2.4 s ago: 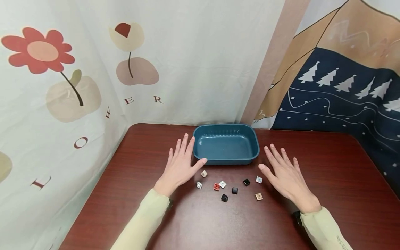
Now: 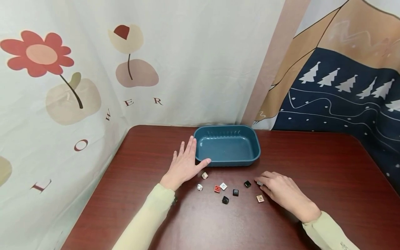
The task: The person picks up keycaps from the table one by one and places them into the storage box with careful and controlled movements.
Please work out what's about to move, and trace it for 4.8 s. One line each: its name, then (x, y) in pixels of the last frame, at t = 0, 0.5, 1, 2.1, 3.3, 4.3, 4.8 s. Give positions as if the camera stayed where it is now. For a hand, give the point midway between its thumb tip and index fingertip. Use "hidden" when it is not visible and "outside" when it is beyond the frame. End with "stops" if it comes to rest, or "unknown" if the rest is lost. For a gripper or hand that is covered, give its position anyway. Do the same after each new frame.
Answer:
white keycap: (259, 183) (260, 177) (254, 161) (235, 147) (230, 152) stops
right hand: (253, 185) (253, 179) (248, 162) (228, 148) (237, 156) (248, 183) (246, 195)

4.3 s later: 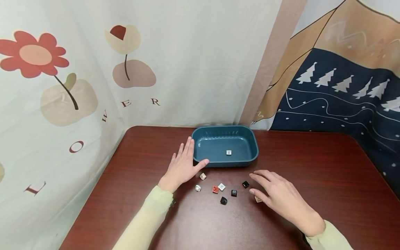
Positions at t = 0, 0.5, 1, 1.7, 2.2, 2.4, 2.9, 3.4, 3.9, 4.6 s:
beige keycap: (258, 200) (258, 200) hidden hidden hidden hidden hidden hidden (245, 158) (241, 150)
right hand: (246, 184) (244, 196) (246, 202) (248, 202) (248, 198) (247, 194) (245, 183) (242, 170) (237, 160) (232, 152)

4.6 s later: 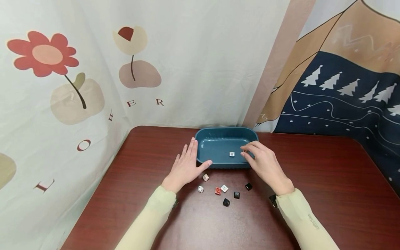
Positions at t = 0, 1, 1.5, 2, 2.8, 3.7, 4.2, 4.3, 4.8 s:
right hand: (236, 153) (230, 151) (231, 154) (229, 168) (236, 190) (242, 191) (244, 192) (244, 192) (245, 189)

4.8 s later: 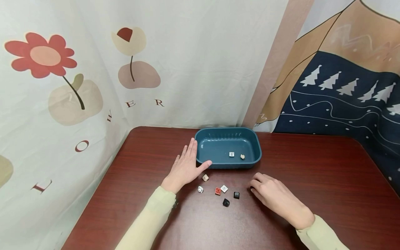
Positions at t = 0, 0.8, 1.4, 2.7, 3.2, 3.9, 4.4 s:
black keycap: hidden (255, 167) (250, 157) (235, 153) (232, 157) (226, 162) (226, 162)
right hand: (245, 189) (249, 170) (245, 159) (227, 155) (227, 152) (225, 160) (224, 177)

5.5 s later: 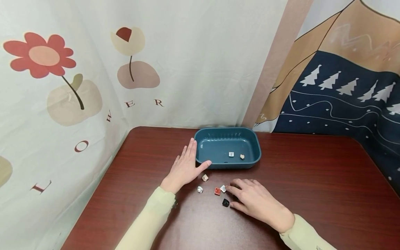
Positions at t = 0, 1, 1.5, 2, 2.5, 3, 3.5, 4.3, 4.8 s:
black keycap: hidden hidden hidden hidden (238, 179) (237, 162) (235, 151) (237, 152) hidden
right hand: (222, 197) (229, 201) (231, 201) (229, 191) (230, 180) (230, 164) (228, 153) stops

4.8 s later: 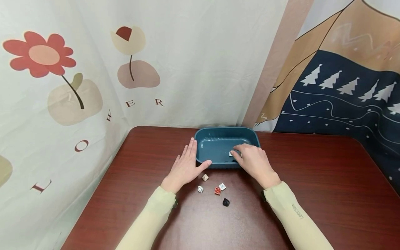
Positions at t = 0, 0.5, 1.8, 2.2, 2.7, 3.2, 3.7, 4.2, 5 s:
black keycap: (226, 202) (226, 202) hidden hidden hidden hidden hidden hidden (234, 163)
right hand: (227, 151) (224, 165) (213, 208) (215, 209) (218, 207) (218, 206) (215, 202) (218, 192) (227, 166)

